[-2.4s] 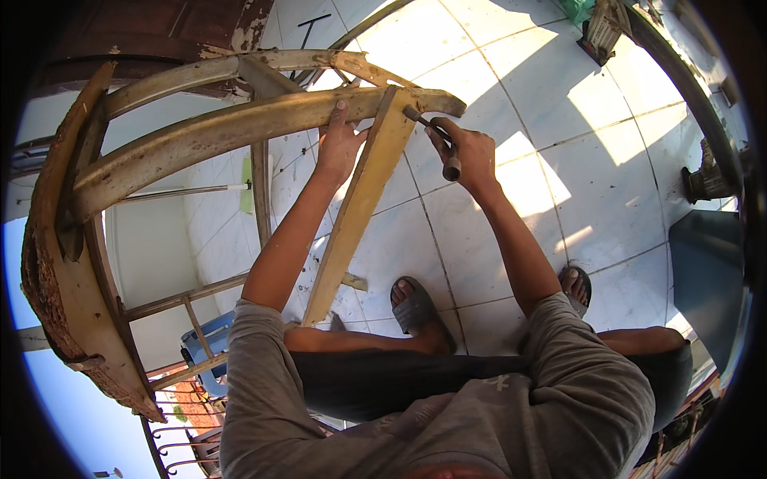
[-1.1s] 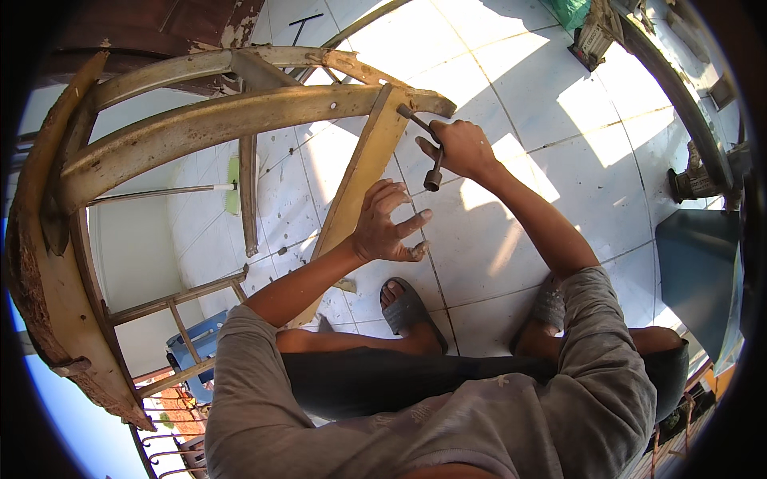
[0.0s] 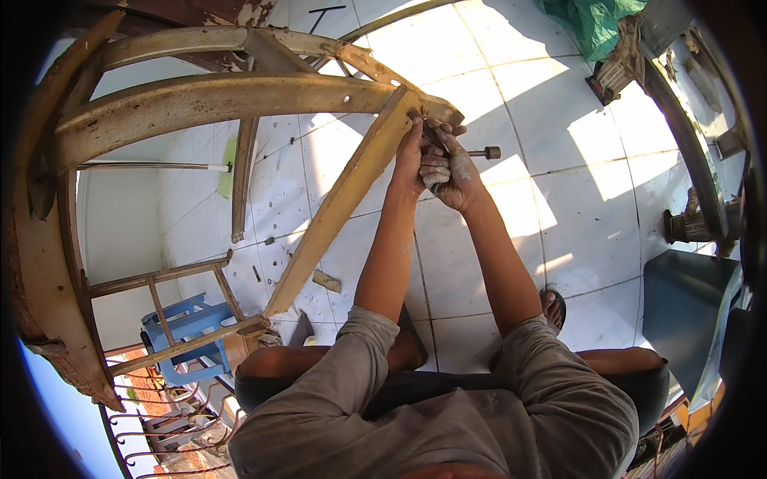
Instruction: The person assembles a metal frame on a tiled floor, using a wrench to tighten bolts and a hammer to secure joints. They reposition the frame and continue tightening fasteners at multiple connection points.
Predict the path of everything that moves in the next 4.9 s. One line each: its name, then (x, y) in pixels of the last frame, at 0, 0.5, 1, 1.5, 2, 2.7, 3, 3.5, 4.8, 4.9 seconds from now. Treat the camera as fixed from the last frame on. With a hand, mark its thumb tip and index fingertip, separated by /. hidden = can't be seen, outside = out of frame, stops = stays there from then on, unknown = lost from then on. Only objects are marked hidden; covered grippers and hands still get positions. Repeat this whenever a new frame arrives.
three-way metal socket wrench: (446, 148) (443, 148) (445, 147) (447, 148) (442, 151) (444, 154) (431, 139) (420, 151) (424, 149) (425, 143)
left hand: (411, 122)/(437, 135) (414, 119)/(434, 121) (417, 119)/(443, 124) (420, 115)/(441, 114) (422, 118)/(444, 121) (479, 159)/(463, 159) (501, 113)/(482, 130) (490, 137)/(480, 124) (409, 181)/(404, 158) (406, 170)/(416, 166)
right hand: (444, 127)/(439, 151) (435, 189)/(455, 142) (476, 137)/(444, 169) (438, 197)/(440, 133) (419, 161)/(444, 146) (419, 162)/(425, 158) (423, 136)/(423, 144) (423, 142)/(420, 164) (416, 141)/(432, 144) (418, 142)/(433, 142)

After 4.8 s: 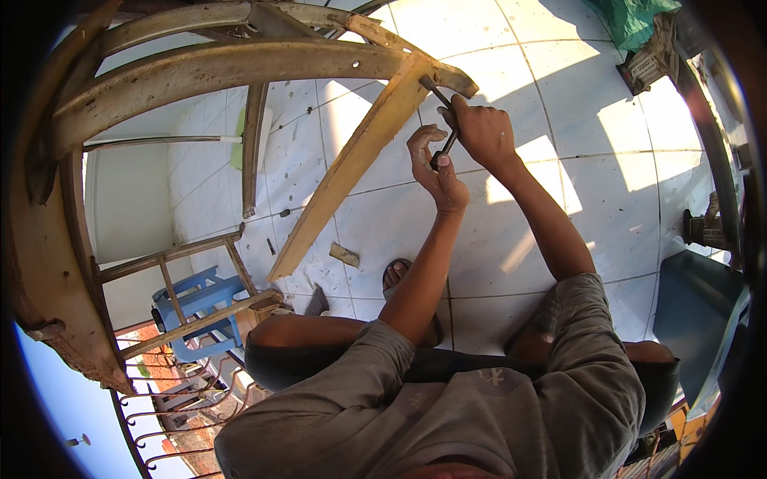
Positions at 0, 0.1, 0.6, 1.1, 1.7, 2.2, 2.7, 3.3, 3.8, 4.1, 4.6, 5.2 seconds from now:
three-way metal socket wrench: (455, 122) (457, 116) (445, 104) (432, 99) (434, 120) (474, 135) (441, 119) (441, 115) (435, 117) (444, 132) (454, 128) (457, 125)
left hand: (442, 156)/(435, 130) (439, 144)/(448, 140) (413, 102)/(429, 132) (491, 72)/(478, 89) (479, 131)/(477, 130) (476, 150)/(479, 133) (440, 189)/(447, 171) (435, 191)/(434, 175) (318, 45)/(358, 32) (331, 62)/(365, 54) (468, 165)/(458, 171) (423, 135)/(443, 166)
right hand: (446, 113)/(463, 117) (448, 114)/(464, 115) (443, 123)/(451, 120) (428, 116)/(418, 107) (452, 106)/(450, 115) (462, 119)/(453, 131) (440, 114)/(454, 122) (433, 107)/(449, 109) (426, 98)/(446, 109) (433, 120)/(451, 134) (449, 137)/(461, 136) (457, 143)/(467, 138)

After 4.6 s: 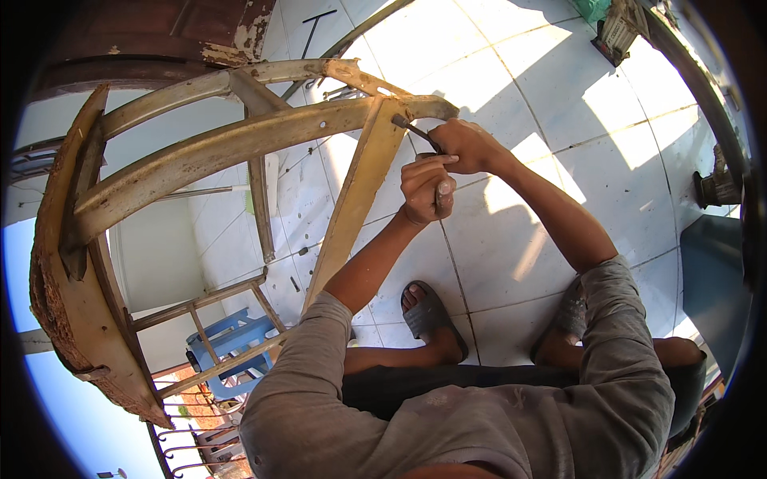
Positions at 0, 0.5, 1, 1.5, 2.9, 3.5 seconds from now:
three-way metal socket wrench: (436, 148) (437, 146) (425, 196) (442, 177) (508, 89) (506, 86)
left hand: (449, 184)/(446, 190) (398, 164)/(427, 189) (496, 173)/(476, 188) (427, 216)/(416, 202) (392, 209)/(405, 203) (435, 215)/(447, 204)
right hand: (436, 158)/(448, 154) (445, 162)/(454, 155) (411, 205)/(405, 213) (436, 160)/(434, 187) (502, 89)/(497, 85) (495, 92)/(499, 86)

